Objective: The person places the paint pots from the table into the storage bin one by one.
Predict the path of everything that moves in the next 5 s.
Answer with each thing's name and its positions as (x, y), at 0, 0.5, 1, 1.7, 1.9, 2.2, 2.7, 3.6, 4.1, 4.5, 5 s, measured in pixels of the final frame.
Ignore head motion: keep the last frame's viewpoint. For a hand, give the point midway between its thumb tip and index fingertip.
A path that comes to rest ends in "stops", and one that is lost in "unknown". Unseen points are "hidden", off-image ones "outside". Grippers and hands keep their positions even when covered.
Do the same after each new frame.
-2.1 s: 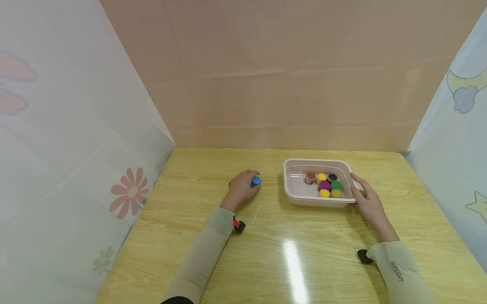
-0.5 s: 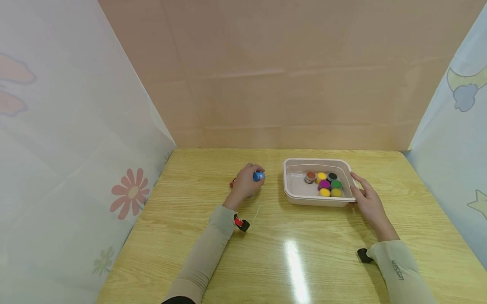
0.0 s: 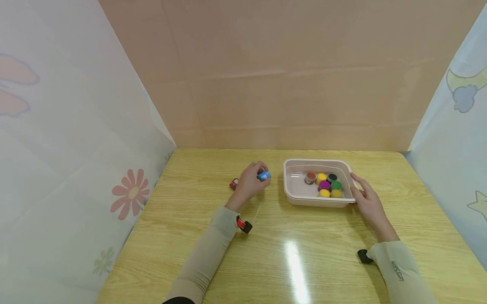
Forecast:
light blue paint pot: (264, 177) (270, 176) (278, 176) (286, 175) (290, 175) (297, 176) (307, 178) (314, 182) stops
left hand: (273, 177) (279, 176) (285, 177) (294, 176) (298, 177) (306, 177) (317, 179) (324, 183) (323, 186) stops

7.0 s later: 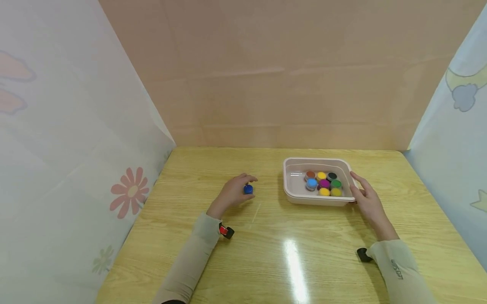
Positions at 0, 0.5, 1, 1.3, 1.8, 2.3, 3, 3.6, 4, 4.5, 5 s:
dark blue paint pot: (248, 190) (248, 191) (248, 191) (250, 190) (255, 187) (262, 184) (272, 180) (289, 179) (302, 179) (311, 185) (313, 188)
left hand: (259, 190) (258, 193) (258, 193) (260, 192) (265, 189) (272, 186) (282, 182) (298, 179) (312, 180) (321, 187) (323, 190)

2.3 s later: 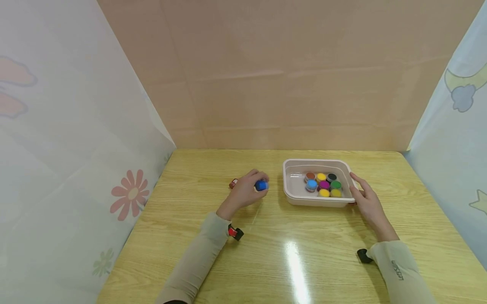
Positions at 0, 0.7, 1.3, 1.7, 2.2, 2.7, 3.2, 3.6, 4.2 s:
dark blue paint pot: (262, 186) (272, 181) (289, 180) (301, 180) (311, 186) (313, 189) (315, 191) stops
left hand: (272, 187) (282, 183) (298, 180) (312, 181) (321, 188) (323, 191) (325, 195) stops

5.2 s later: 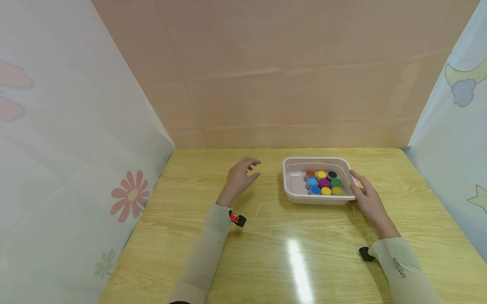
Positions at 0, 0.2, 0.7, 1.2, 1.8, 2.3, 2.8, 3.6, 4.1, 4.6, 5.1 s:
dark red paint pot: (235, 183) (235, 183) (235, 183) (236, 183) (244, 182) (255, 178) (270, 174) (289, 171) (294, 170) (297, 169) (299, 170)
left hand: (265, 169) (245, 172) (239, 182) (240, 185) (249, 184) (261, 180) (276, 176) (295, 172) (303, 172) (306, 170) (309, 171)

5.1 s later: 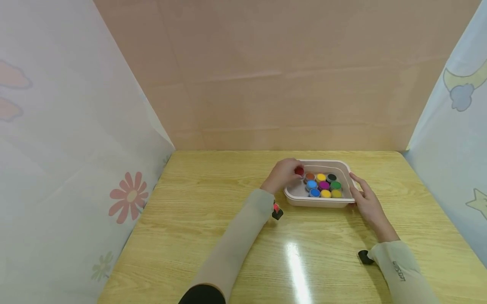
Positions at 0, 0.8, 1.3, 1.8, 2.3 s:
left hand: (309, 173) (311, 177) (310, 177) (311, 171) (297, 175)

